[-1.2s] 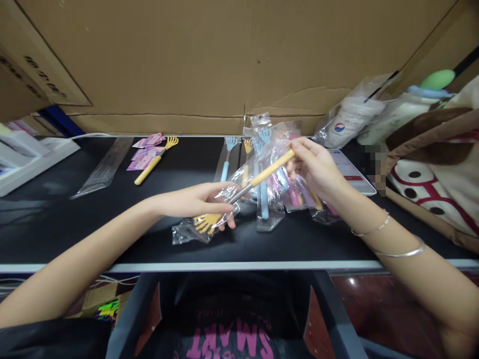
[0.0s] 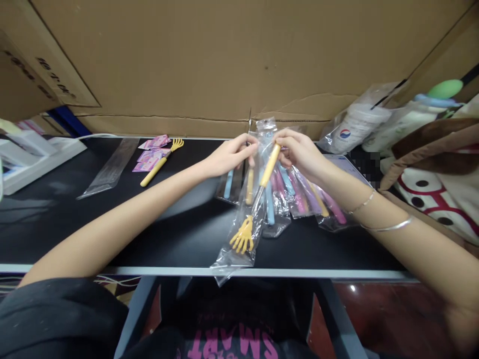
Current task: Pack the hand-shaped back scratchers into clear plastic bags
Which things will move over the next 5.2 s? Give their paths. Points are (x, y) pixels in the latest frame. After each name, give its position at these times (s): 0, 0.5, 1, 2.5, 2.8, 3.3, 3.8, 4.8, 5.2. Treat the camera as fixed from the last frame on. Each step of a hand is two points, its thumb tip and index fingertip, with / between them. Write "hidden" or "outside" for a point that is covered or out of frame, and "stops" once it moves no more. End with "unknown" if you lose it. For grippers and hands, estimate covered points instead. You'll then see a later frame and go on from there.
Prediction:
yellow back scratcher in clear bag: (256, 202) (255, 210) (252, 215) (249, 222) (249, 222) (251, 224) (254, 228) (255, 233) (256, 232)
left hand: (258, 146)/(259, 149) (252, 158)/(253, 161) (250, 153)/(246, 164) (254, 161)/(258, 161) (252, 157)/(256, 160) (252, 156)/(252, 162) (257, 159)/(250, 164) (258, 161)/(248, 169) (258, 163)/(252, 169)
right hand: (274, 141)/(274, 142) (264, 151)/(262, 152) (262, 154)/(260, 154) (258, 162)/(259, 157) (259, 162)/(259, 157) (259, 161)/(260, 157) (259, 163)/(258, 161) (254, 168)/(259, 165) (259, 164)/(260, 164)

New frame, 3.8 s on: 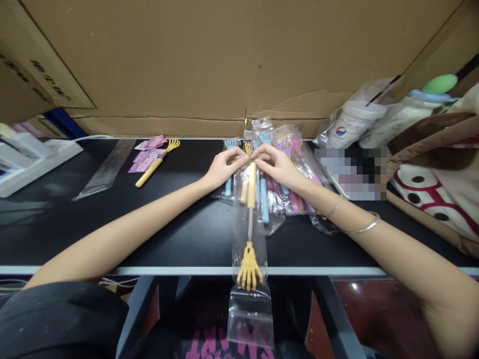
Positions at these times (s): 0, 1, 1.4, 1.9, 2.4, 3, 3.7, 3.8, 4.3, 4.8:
yellow back scratcher in clear bag: (250, 226) (250, 231) (252, 231) (256, 229) (255, 229) (256, 230) (252, 222) (252, 222) (258, 219) (261, 217)
left hand: (251, 157)/(245, 163) (253, 160)/(244, 168) (253, 161)/(248, 167) (255, 167)/(248, 173) (253, 163)/(249, 172) (253, 167)/(250, 173) (250, 153)/(243, 167) (250, 153)/(244, 166) (253, 158)/(253, 158) (255, 163)/(255, 157)
right hand: (254, 162)/(253, 159) (248, 167)/(254, 163) (254, 162)/(255, 163) (257, 159)/(259, 159) (254, 164)/(256, 163) (261, 159)/(262, 161) (253, 162)/(254, 154) (252, 161)/(255, 153) stops

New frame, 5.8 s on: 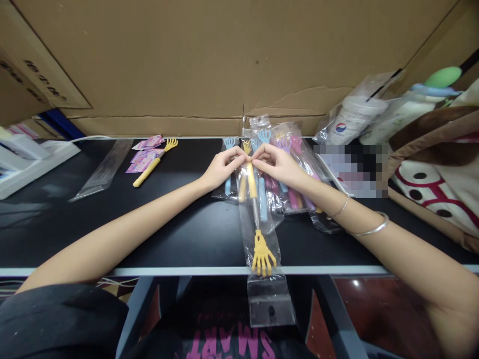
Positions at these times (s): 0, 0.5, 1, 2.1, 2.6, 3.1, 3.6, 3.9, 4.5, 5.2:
yellow back scratcher in clear bag: (256, 215) (256, 216) (254, 218) (199, 183) (194, 184) (193, 189) (199, 194) (209, 169) (204, 160) (213, 162)
left hand: (247, 157)/(248, 162) (243, 160)/(247, 164) (240, 163)/(245, 166) (206, 132)/(211, 132) (197, 146)/(202, 148) (186, 158)/(199, 155) (203, 171)/(211, 169) (191, 155)/(195, 157) (202, 166)/(203, 154) (174, 152)/(173, 145)
right hand: (251, 162)/(254, 161) (251, 162)/(254, 164) (251, 169)/(250, 167) (251, 172)/(247, 173) (252, 172)/(247, 175) (252, 172)/(244, 174) (249, 175)/(244, 177) (250, 174)/(246, 178) (250, 172)/(243, 173) (247, 176)/(245, 181)

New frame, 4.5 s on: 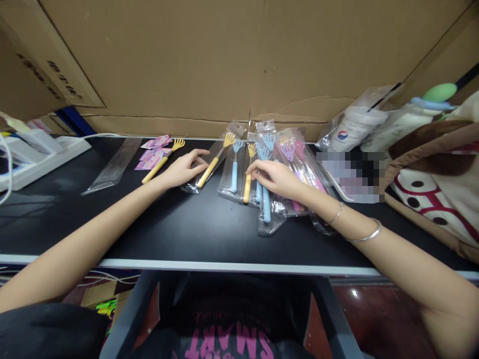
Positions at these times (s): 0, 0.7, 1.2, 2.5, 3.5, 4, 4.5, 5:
yellow hand-shaped back scratcher: (163, 161) (164, 160) (170, 164) (229, 179) (261, 168) (258, 177) (257, 180) (258, 181)
left hand: (208, 167)/(209, 156) (182, 152)/(181, 145) (178, 163)/(177, 156) (232, 184)/(230, 182) (202, 173)/(207, 169) (123, 194)/(126, 178) (103, 199)/(105, 196) (103, 169)/(103, 163)
right hand: (255, 174)/(248, 175) (252, 178)/(249, 183) (252, 179)/(250, 182) (237, 188)/(237, 183) (256, 154)/(258, 171) (251, 160)/(255, 178) (249, 166)/(254, 179) (248, 167)/(255, 181)

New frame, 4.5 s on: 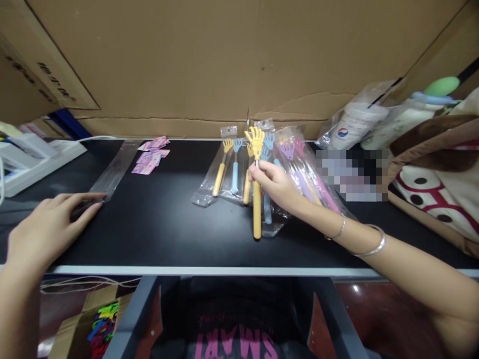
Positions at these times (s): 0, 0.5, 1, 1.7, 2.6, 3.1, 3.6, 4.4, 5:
yellow hand-shaped back scratcher: (257, 182) (257, 182) (270, 177) (269, 173) (282, 166) (271, 178) (270, 170) (264, 183) (264, 181)
empty clear plastic bag: (112, 175) (103, 166) (210, 161) (227, 170) (308, 163) (252, 194) (253, 180) (243, 206) (246, 217)
left hand: (99, 204)/(102, 201) (96, 174)/(96, 168) (242, 198)/(245, 200) (239, 210)/(241, 217) (219, 189)/(226, 202) (191, 155)/(204, 160) (186, 139)/(184, 139) (199, 145)/(187, 150) (200, 146)/(197, 150)
right hand: (248, 166)/(253, 180) (247, 168)/(255, 182) (260, 157)/(253, 162) (255, 164)/(248, 166) (268, 146)/(263, 154) (250, 170)/(250, 175) (257, 155)/(249, 167) (242, 185)/(241, 178) (244, 191)/(236, 176)

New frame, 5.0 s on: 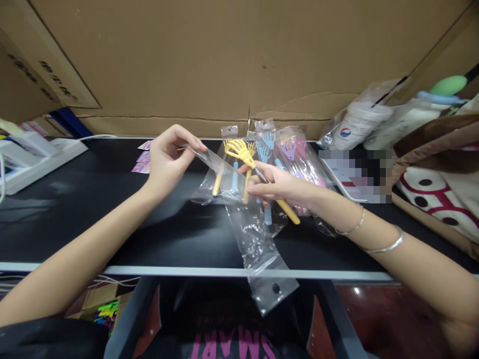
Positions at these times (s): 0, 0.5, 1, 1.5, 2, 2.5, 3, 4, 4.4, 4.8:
empty clear plastic bag: (245, 217) (220, 220) (237, 192) (243, 220) (250, 226) (251, 212) (250, 201) (239, 189) (238, 190) (236, 194)
left hand: (200, 145)/(197, 149) (201, 152)/(203, 154) (192, 148)/(200, 156) (233, 186)/(249, 171) (238, 197)/(240, 180) (232, 182)/(225, 182) (232, 182)/(230, 182) (221, 167)/(219, 169) (223, 169)/(218, 177) (225, 174)/(221, 178)
right hand: (244, 191)/(236, 176) (240, 191)/(236, 187) (250, 173)/(254, 173) (240, 185)/(244, 181) (238, 190)/(242, 187) (242, 186)/(246, 180) (252, 191)/(244, 182) (250, 179)/(250, 177) (248, 183)/(248, 182) (245, 187)/(245, 184)

